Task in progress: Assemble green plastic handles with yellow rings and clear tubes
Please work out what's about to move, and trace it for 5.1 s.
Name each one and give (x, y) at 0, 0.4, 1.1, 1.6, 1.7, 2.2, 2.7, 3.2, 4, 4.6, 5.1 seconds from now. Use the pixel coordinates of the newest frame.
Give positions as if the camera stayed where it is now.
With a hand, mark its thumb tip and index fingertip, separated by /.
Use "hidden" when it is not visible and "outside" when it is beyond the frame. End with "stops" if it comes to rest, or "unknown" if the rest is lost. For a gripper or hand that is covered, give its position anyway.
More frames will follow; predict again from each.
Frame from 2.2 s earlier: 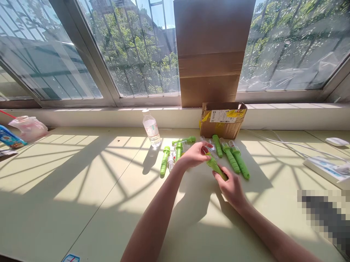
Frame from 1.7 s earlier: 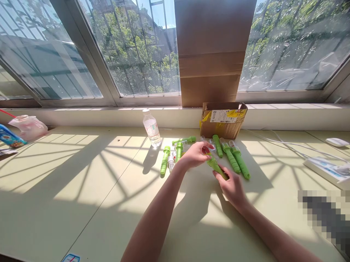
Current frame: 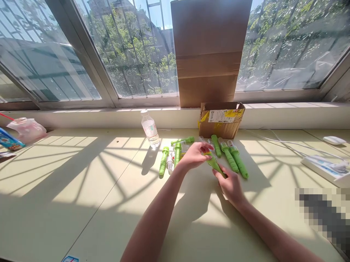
green plastic handle with yellow ring: (217, 167) (216, 167) (217, 167) (218, 169) (218, 169) (221, 170) (217, 168) (216, 168) (218, 168) (219, 171) (220, 174)
left hand: (212, 158)/(214, 152) (211, 157)/(213, 154) (215, 161)/(215, 153) (216, 161)/(214, 153) (216, 161)/(214, 153) (221, 160)/(221, 155) (218, 160)/(215, 151) (216, 161)/(212, 151) (217, 161)/(215, 153) (221, 164)/(217, 154) (218, 164)/(217, 155)
right hand: (214, 170)/(212, 166) (215, 170)/(212, 163) (215, 169)/(212, 171) (216, 168)/(215, 173) (216, 167)/(213, 170) (212, 170)/(214, 167) (212, 171)/(212, 168) (212, 172)/(211, 166) (213, 170)/(214, 165) (215, 169)/(214, 172) (216, 168)/(215, 177)

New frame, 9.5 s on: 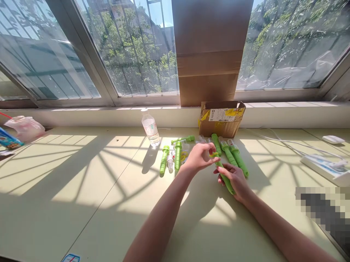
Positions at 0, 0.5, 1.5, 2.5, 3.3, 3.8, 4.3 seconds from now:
green plastic handle with yellow ring: (224, 175) (224, 174) (220, 168) (223, 170) stops

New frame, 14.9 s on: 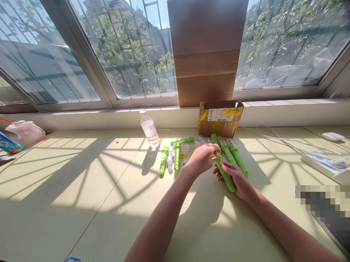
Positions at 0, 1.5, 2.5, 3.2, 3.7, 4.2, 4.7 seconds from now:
right hand: (221, 164)/(215, 167) (214, 170)/(217, 166) (218, 165)/(216, 169) (215, 168)/(216, 167) (216, 166)/(212, 167) (215, 168)/(216, 168) (217, 164)/(215, 169)

